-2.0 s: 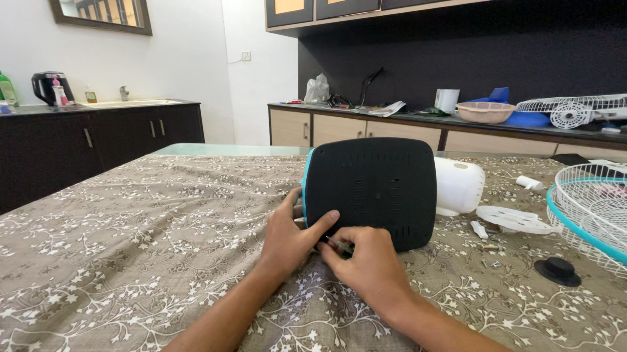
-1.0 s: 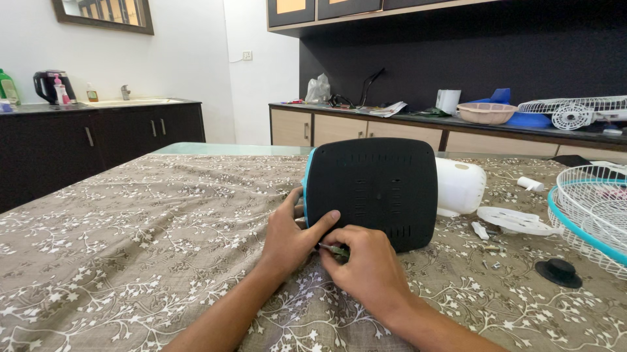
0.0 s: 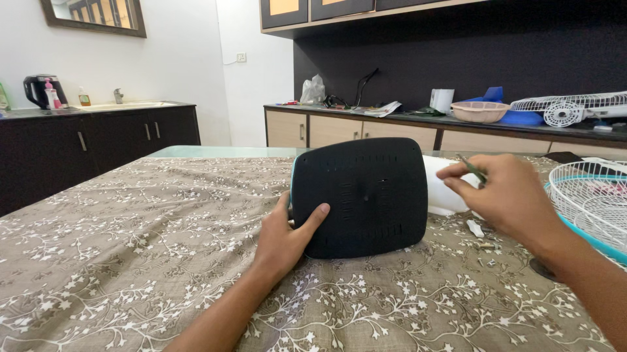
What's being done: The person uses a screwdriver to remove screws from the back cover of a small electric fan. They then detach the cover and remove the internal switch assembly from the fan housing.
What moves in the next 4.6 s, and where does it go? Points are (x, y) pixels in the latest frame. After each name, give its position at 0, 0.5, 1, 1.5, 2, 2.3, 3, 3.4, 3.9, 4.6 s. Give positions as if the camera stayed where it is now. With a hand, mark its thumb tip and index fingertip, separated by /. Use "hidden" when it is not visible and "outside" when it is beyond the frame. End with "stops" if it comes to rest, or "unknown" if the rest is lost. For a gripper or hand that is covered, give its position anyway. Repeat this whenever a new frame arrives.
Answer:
green-handled screwdriver: (474, 170) (530, 219) (516, 230) (516, 232) (449, 208) (448, 215) (445, 219) (449, 219) stops
left hand: (325, 209)/(305, 198) (326, 208)/(309, 196) (325, 208)/(306, 201) (327, 206)/(307, 194) (301, 191)/(284, 167) (301, 191)/(287, 156) (322, 206)/(279, 158) (331, 219)/(277, 157) (328, 220)/(276, 155) (324, 222)/(273, 158)
right hand: (445, 184)/(447, 181) (499, 245)/(501, 243) (496, 256)/(494, 252) (487, 251)/(489, 250) (441, 208)/(441, 210) (437, 217)/(430, 198) (429, 220)/(429, 206) (429, 219)/(429, 208) (427, 223)/(425, 213) (428, 218)/(425, 214)

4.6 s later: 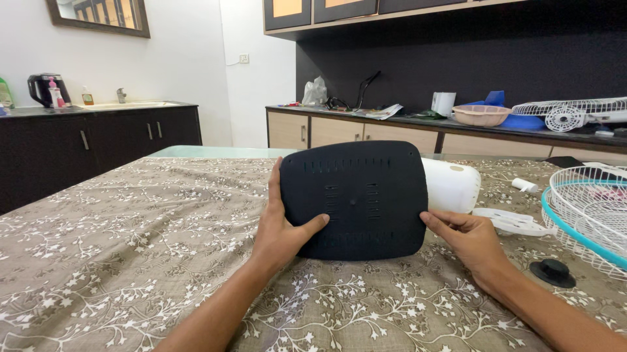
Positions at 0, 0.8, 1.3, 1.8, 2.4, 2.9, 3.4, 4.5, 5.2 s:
green-handled screwdriver: (452, 225) (449, 222) (454, 221) (410, 232) (419, 233) (419, 233) (413, 180) (388, 202) (383, 199)
black vented base cover: (354, 201) (353, 202) (356, 197) (278, 181) (167, 171) (232, 172) (231, 214) stops
left hand: (325, 222)/(275, 157) (305, 195)/(282, 170) (288, 180)/(278, 167) (187, 177)/(215, 177) (119, 198)/(123, 212) (231, 188)/(228, 190) (252, 244)/(257, 226) (309, 199)/(310, 170) (325, 199)/(309, 186)
right hand: (427, 221)/(424, 217) (418, 225)/(430, 217) (421, 217)/(433, 218) (385, 238)/(384, 212) (396, 233)/(396, 217) (398, 236)/(397, 221) (407, 196)/(414, 176) (374, 203)/(379, 195) (367, 197)/(372, 191)

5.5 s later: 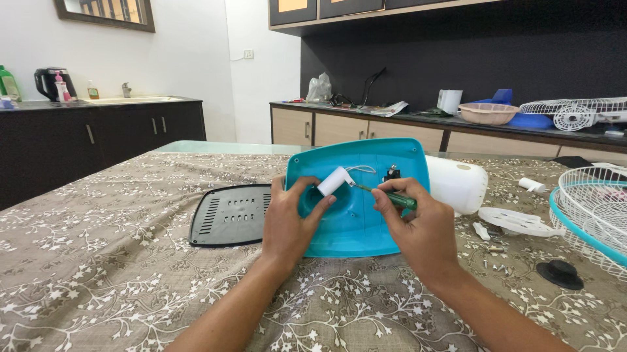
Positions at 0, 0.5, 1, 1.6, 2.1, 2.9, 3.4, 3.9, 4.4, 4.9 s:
green-handled screwdriver: (391, 197) (376, 188) (379, 191) (381, 193) (384, 192) (396, 193) stops
white cylindrical capacitor with wires: (333, 181) (334, 181) (341, 195) (346, 198) (345, 198) (350, 196) (349, 197) (338, 190) stops
left hand: (334, 198)/(316, 183) (319, 206)/(316, 179) (319, 207)/(316, 181) (351, 218)/(317, 184) (352, 221)/(313, 185) (354, 218)/(336, 170) (346, 215)/(346, 180) (345, 211)/(328, 172) stops
right hand: (373, 193)/(380, 189) (360, 189)/(365, 184) (364, 192)/(366, 187) (361, 190)/(385, 193) (362, 187)/(391, 192) (376, 187)/(400, 202) stops

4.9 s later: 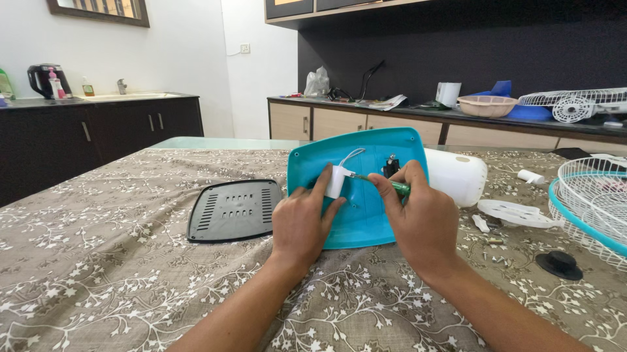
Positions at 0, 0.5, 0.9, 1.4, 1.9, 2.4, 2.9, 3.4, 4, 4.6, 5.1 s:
green-handled screwdriver: (391, 185) (387, 184) (377, 190) (382, 184) (376, 186) (378, 185) (376, 186) (377, 181) (376, 179) (374, 217) (373, 222)
right hand: (371, 179)/(394, 191) (374, 174)/(391, 185) (361, 185)/(381, 188) (369, 180)/(386, 177) (366, 192)/(366, 184) (369, 191)/(371, 180) (365, 190)/(364, 181) (370, 188)/(373, 173) (373, 187)/(369, 173) (379, 184)/(374, 171) (351, 177)/(354, 171)

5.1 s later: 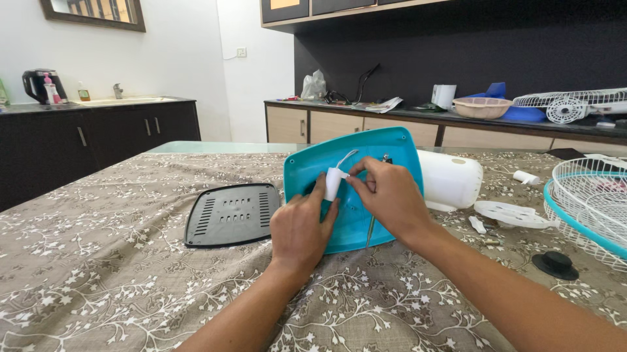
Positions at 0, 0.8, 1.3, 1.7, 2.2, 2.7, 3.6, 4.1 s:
green-handled screwdriver: (372, 225) (401, 227) (396, 232) (395, 234) (393, 239) (392, 239) (397, 244) (398, 244)
white cylindrical capacitor with wires: (332, 184) (354, 178) (354, 181) (355, 195) (337, 209) (308, 202) (230, 207) (237, 206)
left hand: (337, 202)/(323, 173) (349, 195)/(341, 172) (347, 195)/(343, 173) (361, 211)/(358, 176) (353, 213)/(343, 203) (326, 197)/(313, 195) (244, 211)/(228, 213) (253, 221)/(239, 211)
right hand: (349, 181)/(353, 174) (377, 188)/(382, 182) (373, 195)/(378, 189) (373, 204)/(373, 200) (361, 215)/(359, 202) (358, 219)/(359, 200) (363, 219)/(364, 210) (363, 219)/(365, 211)

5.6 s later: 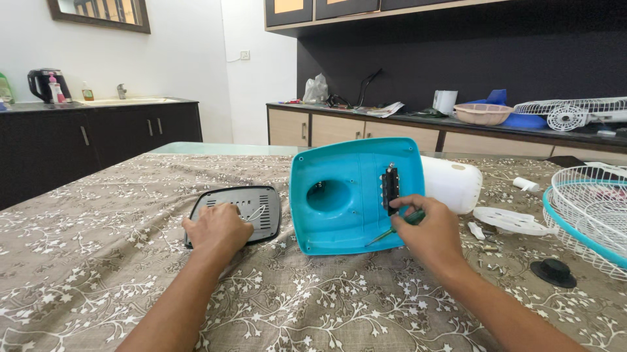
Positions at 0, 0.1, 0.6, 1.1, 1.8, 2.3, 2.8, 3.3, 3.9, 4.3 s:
green-handled screwdriver: (400, 226) (398, 224) (424, 181) (429, 184) (429, 181) (432, 175) (427, 169) (430, 170) (429, 171) (433, 177)
left hand: (244, 229)/(236, 220) (246, 229)/(235, 219) (284, 179)/(276, 178) (313, 215)/(300, 194) (309, 223)/(299, 189) (303, 238)/(294, 188) (304, 238)/(297, 184) stops
right hand: (394, 221)/(394, 206) (392, 219)/(393, 205) (416, 183)/(420, 169) (420, 184)/(421, 174) (415, 175)/(419, 166) (425, 171)/(436, 174) (419, 167)/(428, 168) (428, 163)/(437, 170) (417, 172)/(431, 169) (430, 163)/(445, 175)

